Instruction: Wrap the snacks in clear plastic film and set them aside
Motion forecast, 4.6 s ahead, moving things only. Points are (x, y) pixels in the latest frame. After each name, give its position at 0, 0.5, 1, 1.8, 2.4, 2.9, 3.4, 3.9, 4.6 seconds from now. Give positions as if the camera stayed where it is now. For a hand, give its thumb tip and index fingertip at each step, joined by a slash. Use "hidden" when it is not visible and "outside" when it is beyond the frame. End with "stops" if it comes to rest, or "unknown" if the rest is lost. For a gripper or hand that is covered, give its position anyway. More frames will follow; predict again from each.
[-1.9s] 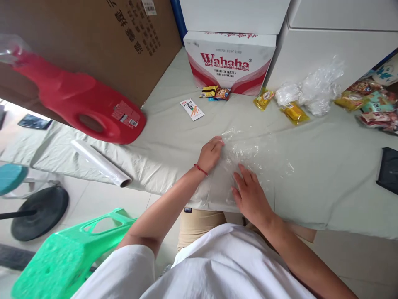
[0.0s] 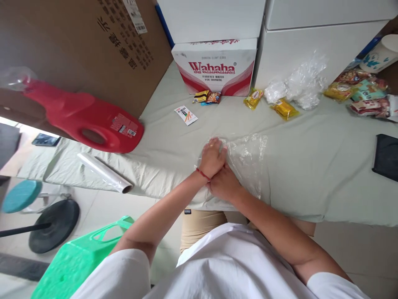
clear plastic film sheet: (243, 166) (240, 169) (243, 158) (242, 151) (241, 151) (248, 156) (241, 158) (245, 148) (239, 162)
white snack packet: (186, 115) (186, 115) (186, 115) (186, 115) (186, 115) (186, 115) (186, 115) (184, 110) (245, 151)
left hand: (229, 151)/(228, 145) (223, 143)/(225, 137) (222, 141)/(222, 134) (217, 140)/(218, 133) (200, 138)/(204, 131) (226, 137)/(224, 130) (227, 140)/(226, 131) (229, 142)/(229, 132) (219, 133)/(224, 127)
right hand: (205, 179)/(201, 168) (241, 157)/(234, 154) (268, 128)/(265, 129) (235, 191)/(231, 193) (204, 177)/(201, 166) (197, 213)/(191, 198) (257, 143)/(260, 139) (189, 115)/(189, 113) (245, 138)/(245, 137)

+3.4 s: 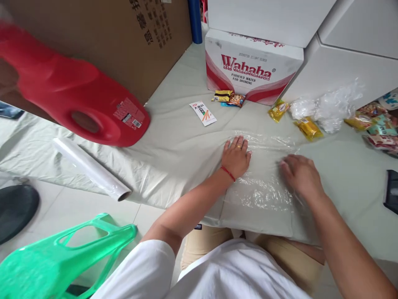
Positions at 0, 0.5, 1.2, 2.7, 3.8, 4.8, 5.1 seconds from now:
clear plastic film sheet: (261, 174) (267, 164) (261, 179) (264, 178) (259, 174) (272, 165) (264, 157)
white snack packet: (203, 113) (202, 108) (262, 165) (269, 167) stops
yellow snack packet: (279, 111) (279, 111) (279, 111) (288, 127) (264, 166) stops
left hand: (250, 153)/(248, 142) (250, 155)/(250, 143) (244, 144)/(246, 138) (245, 151)/(247, 141) (240, 142)/(244, 136) (237, 166)/(234, 168) (233, 142)/(232, 141)
right hand: (283, 162)/(282, 157) (209, 116)/(207, 113) (274, 155)/(270, 153) (298, 121)/(298, 121) (265, 175)/(264, 154) (303, 178)/(298, 180) (293, 164)/(289, 167)

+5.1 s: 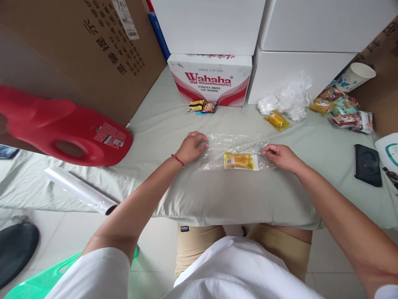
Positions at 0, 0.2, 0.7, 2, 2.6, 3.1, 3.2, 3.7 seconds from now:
clear plastic film sheet: (238, 153) (239, 154) (238, 153) (236, 162) (237, 160) (239, 159) (237, 159) (241, 159)
white snack packet: (254, 162) (254, 162) (257, 164) hidden hidden (245, 159) (245, 158) (238, 154)
yellow snack packet: (239, 161) (239, 161) (242, 161) (234, 162) (230, 161) (233, 160) (233, 159) (245, 156)
left hand: (208, 144)/(207, 143) (185, 126)/(183, 127) (236, 164)/(239, 163) (212, 149)/(205, 149) (221, 157)/(220, 161) (228, 158)/(221, 153) (230, 159)/(221, 155) (242, 172)/(246, 168)
right hand: (264, 154)/(263, 157) (269, 145)/(268, 148) (240, 139)/(242, 135) (244, 169)/(233, 170) (238, 175)/(227, 163) (253, 157)/(255, 147) (253, 159)/(256, 154) (251, 163)/(245, 164)

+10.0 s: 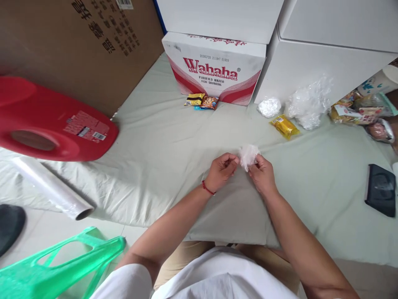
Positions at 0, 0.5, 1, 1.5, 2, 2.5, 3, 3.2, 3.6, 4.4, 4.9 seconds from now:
crumpled clear plastic film: (249, 155) (241, 156) (237, 150) (236, 142) (233, 147) (242, 158) (236, 160) (239, 164) (241, 160) (250, 161) (241, 155)
left hand: (241, 158)/(238, 164) (243, 161)/(238, 164) (226, 153)/(224, 157) (222, 150)/(223, 156) (223, 147)/(220, 153) (235, 160)/(231, 154) (233, 162)/(230, 158) (229, 160)/(226, 155) (226, 162)/(228, 151) (236, 166)/(239, 168) (229, 154)/(227, 158)
right hand: (247, 162)/(246, 160) (243, 165)/(244, 158) (265, 158)/(252, 154) (298, 101)/(307, 87) (239, 148)/(236, 150) (249, 154)/(251, 154) (238, 161)/(240, 157) (252, 154)/(253, 154) (257, 151)/(259, 154) (260, 149)/(262, 153) (243, 159)/(245, 154)

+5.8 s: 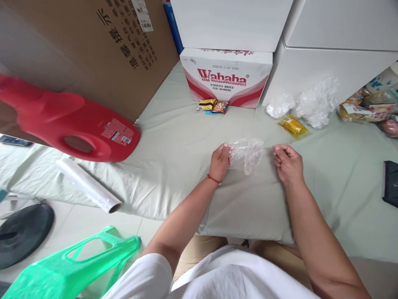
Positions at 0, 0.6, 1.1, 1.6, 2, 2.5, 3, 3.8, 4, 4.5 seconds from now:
crumpled clear plastic film: (246, 154) (244, 157) (258, 154) (255, 153) (265, 163) (261, 168) (265, 159) (277, 178) (280, 170) (250, 168)
left hand: (229, 142)/(233, 153) (228, 141)/(236, 144) (225, 139)/(234, 141) (212, 133)/(223, 134) (220, 152)/(224, 149) (231, 157)/(222, 163) (226, 147)/(220, 151) unknown
right hand: (272, 147)/(273, 148) (254, 150)/(256, 151) (286, 160)/(288, 158) (298, 162)/(299, 161) (320, 186)/(322, 185) (280, 146)/(284, 154) (302, 146)/(302, 147) (340, 160)/(328, 170) (334, 162)/(332, 167) (282, 155)/(288, 156)

